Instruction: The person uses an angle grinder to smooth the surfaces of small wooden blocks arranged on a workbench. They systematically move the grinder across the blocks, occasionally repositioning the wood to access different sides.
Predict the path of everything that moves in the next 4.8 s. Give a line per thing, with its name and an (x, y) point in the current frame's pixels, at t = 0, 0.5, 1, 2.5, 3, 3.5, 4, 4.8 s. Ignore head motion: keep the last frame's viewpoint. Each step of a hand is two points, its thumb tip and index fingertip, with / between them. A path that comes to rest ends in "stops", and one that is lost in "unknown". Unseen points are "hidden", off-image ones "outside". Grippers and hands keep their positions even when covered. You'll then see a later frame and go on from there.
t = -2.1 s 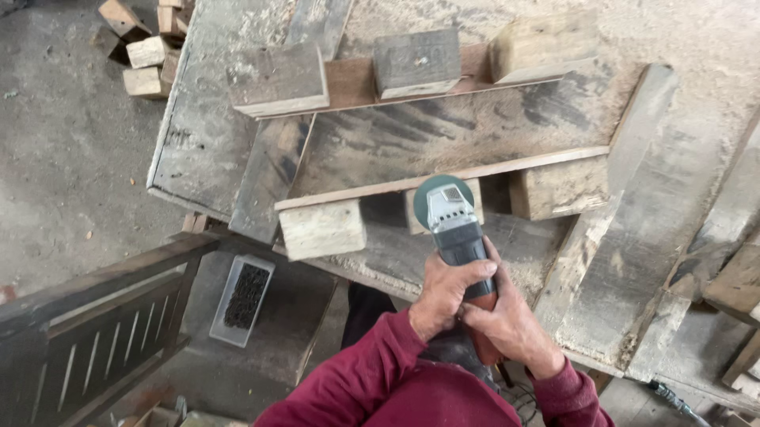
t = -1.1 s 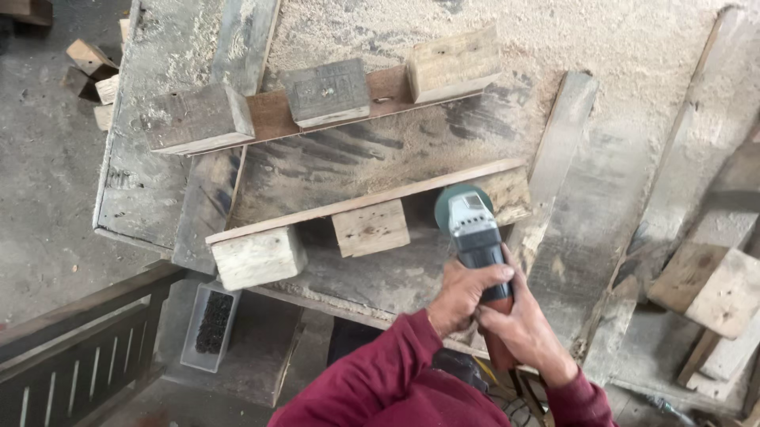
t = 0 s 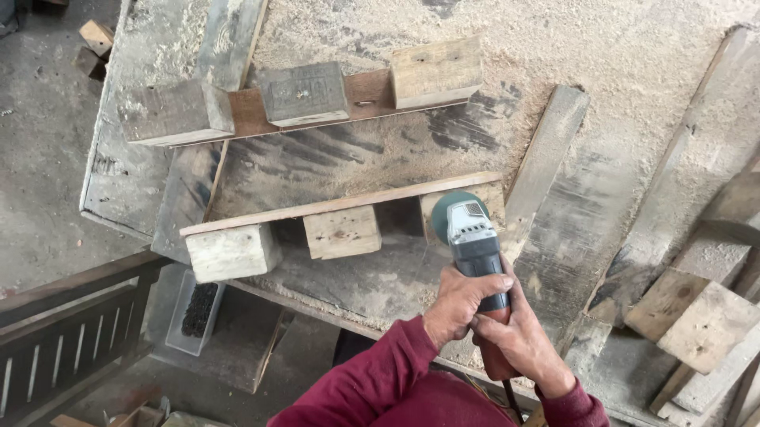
angle grinder: (479, 261) (489, 257) (500, 264) (434, 291) (426, 282) (465, 298) (428, 298) (459, 287)
left hand: (505, 279)/(501, 267) (517, 282)/(508, 269) (529, 288)/(518, 273) (459, 306)/(457, 290) (449, 304)/(446, 289) (486, 323)/(482, 305) (450, 320)/(450, 304) (482, 312)/(479, 295)
right hand: (477, 319)/(501, 255) (487, 317)/(514, 252) (492, 320)/(527, 259) (430, 345)/(458, 283) (424, 340)/(453, 269) (453, 348)/(491, 288) (429, 356)/(453, 286) (453, 342)/(484, 279)

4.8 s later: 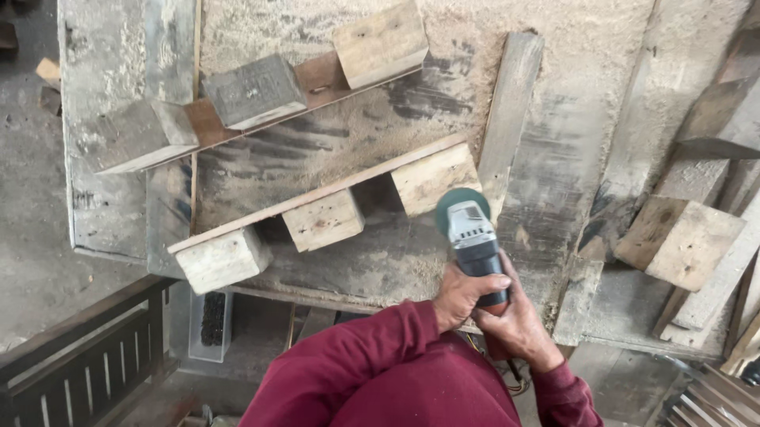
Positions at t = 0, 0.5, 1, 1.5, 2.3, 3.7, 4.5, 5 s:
angle grinder: (479, 260) (465, 264) (506, 253) (499, 246) (491, 242) (480, 253) (471, 275) (473, 261)
left hand: (505, 282)/(500, 266) (493, 282)/(487, 267) (536, 276)/(528, 264) (528, 269)/(520, 253) (523, 267)/(515, 251) (508, 283)/(504, 276) (502, 288)/(496, 277) (501, 282)/(496, 271)
right hand: (477, 315)/(504, 250) (466, 315)/(488, 248) (502, 307)/(534, 250) (503, 305)/(524, 246) (494, 302)/(515, 240) (484, 316)/(503, 256) (475, 329)/(498, 267) (479, 321)/(498, 256)

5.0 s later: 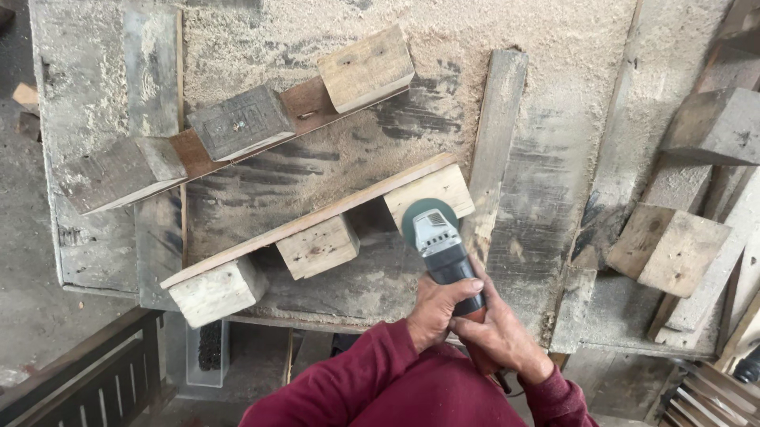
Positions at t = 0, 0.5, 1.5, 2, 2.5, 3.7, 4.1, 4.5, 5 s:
angle grinder: (449, 264) (515, 253) (466, 277) (441, 254) (412, 250) (457, 274) (470, 263) (432, 287) (479, 259)
left hand: (477, 286)/(472, 273) (539, 280)/(534, 262) (496, 295)/(487, 282) (469, 276)/(465, 269) (439, 265)/(435, 253) (485, 298)/(477, 280) (495, 290)/(486, 269) (460, 306)/(455, 287) (507, 282)/(497, 259)
right hand: (457, 326)/(474, 256) (505, 308)/(542, 251) (466, 332)/(484, 264) (450, 318)/(463, 258) (422, 309)/(436, 240) (460, 330)/(486, 261) (467, 322)/(496, 254) (438, 342)/(455, 271) (476, 312)/(501, 246)

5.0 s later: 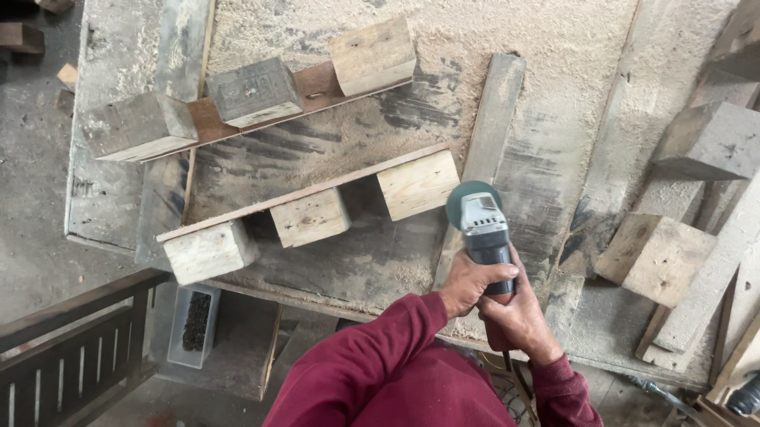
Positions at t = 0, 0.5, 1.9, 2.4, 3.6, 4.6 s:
angle grinder: (488, 249) (471, 225) (427, 209) (440, 213) (411, 170) (384, 200)
plank with three pale stamped blocks: (309, 212) (309, 212) (309, 212) (309, 212) (309, 212) (241, 165)
plank with two grey blocks and one tan block: (254, 96) (254, 96) (254, 96) (254, 96) (175, 28) (393, 229)
left hand: (515, 270)/(506, 251) (347, 214)/(310, 187) (425, 243)/(439, 234) (403, 298)/(406, 224) (244, 73)/outside (288, 209)/(268, 137)
right hand: (481, 300)/(511, 240) (446, 266)/(494, 216) (396, 255)/(438, 209) (415, 233)/(433, 212) (385, 198)/(389, 187) (360, 224)/(374, 207)

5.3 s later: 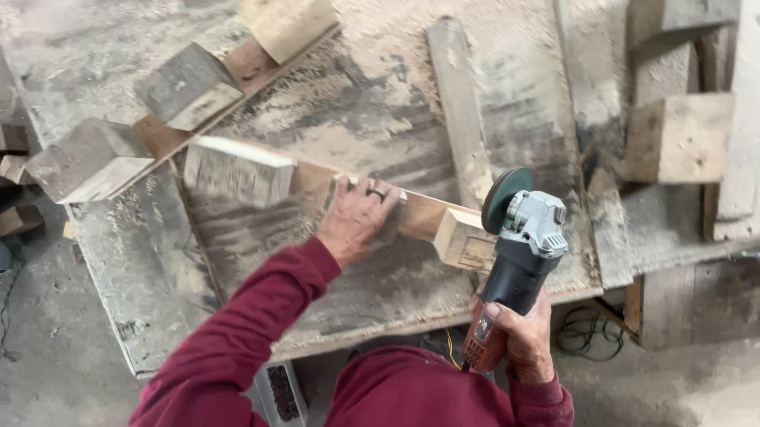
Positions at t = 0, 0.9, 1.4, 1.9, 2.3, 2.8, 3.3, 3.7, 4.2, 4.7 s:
angle grinder: (515, 270) (632, 417) (603, 414) (599, 402) (582, 394) (534, 397) (512, 388) (518, 382) (518, 369) (517, 377)
plank with three pale stamped blocks: (354, 204) (454, 218) (470, 237) (470, 237) (470, 237) (470, 245) (461, 236) (459, 233) stops
left hand: (367, 221)/(393, 184) (482, 293)/(521, 278) (513, 415)/(576, 388) outside outside (547, 323)/(543, 310) (549, 306)/(535, 298) (546, 302)/(531, 297) stops
right hand: (491, 304)/(500, 272) outside/(613, 401) outside/(582, 400) (590, 410)/(571, 390) (566, 393)/(550, 376) (530, 408)/(526, 383) (513, 397)/(502, 370) (517, 389)/(506, 366) stops

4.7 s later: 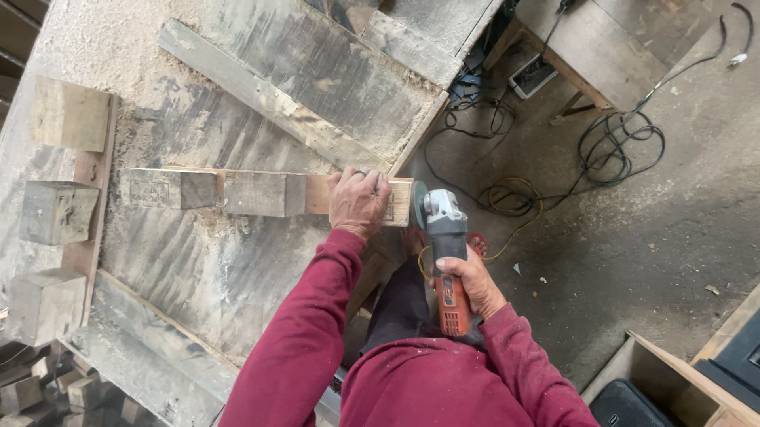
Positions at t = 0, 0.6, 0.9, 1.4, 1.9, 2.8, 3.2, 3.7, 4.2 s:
angle grinder: (448, 251) (445, 264) (440, 267) (440, 260) (444, 251) (445, 252) (448, 242) (448, 257) (446, 260)
right hand: (444, 262)/(438, 249) (440, 278)/(432, 260) (435, 281)/(428, 264) (437, 268)/(433, 259) (440, 259)/(432, 249) (442, 256)/(435, 251) (445, 253)/(438, 242) (442, 263)/(437, 253) (442, 269)/(436, 257)

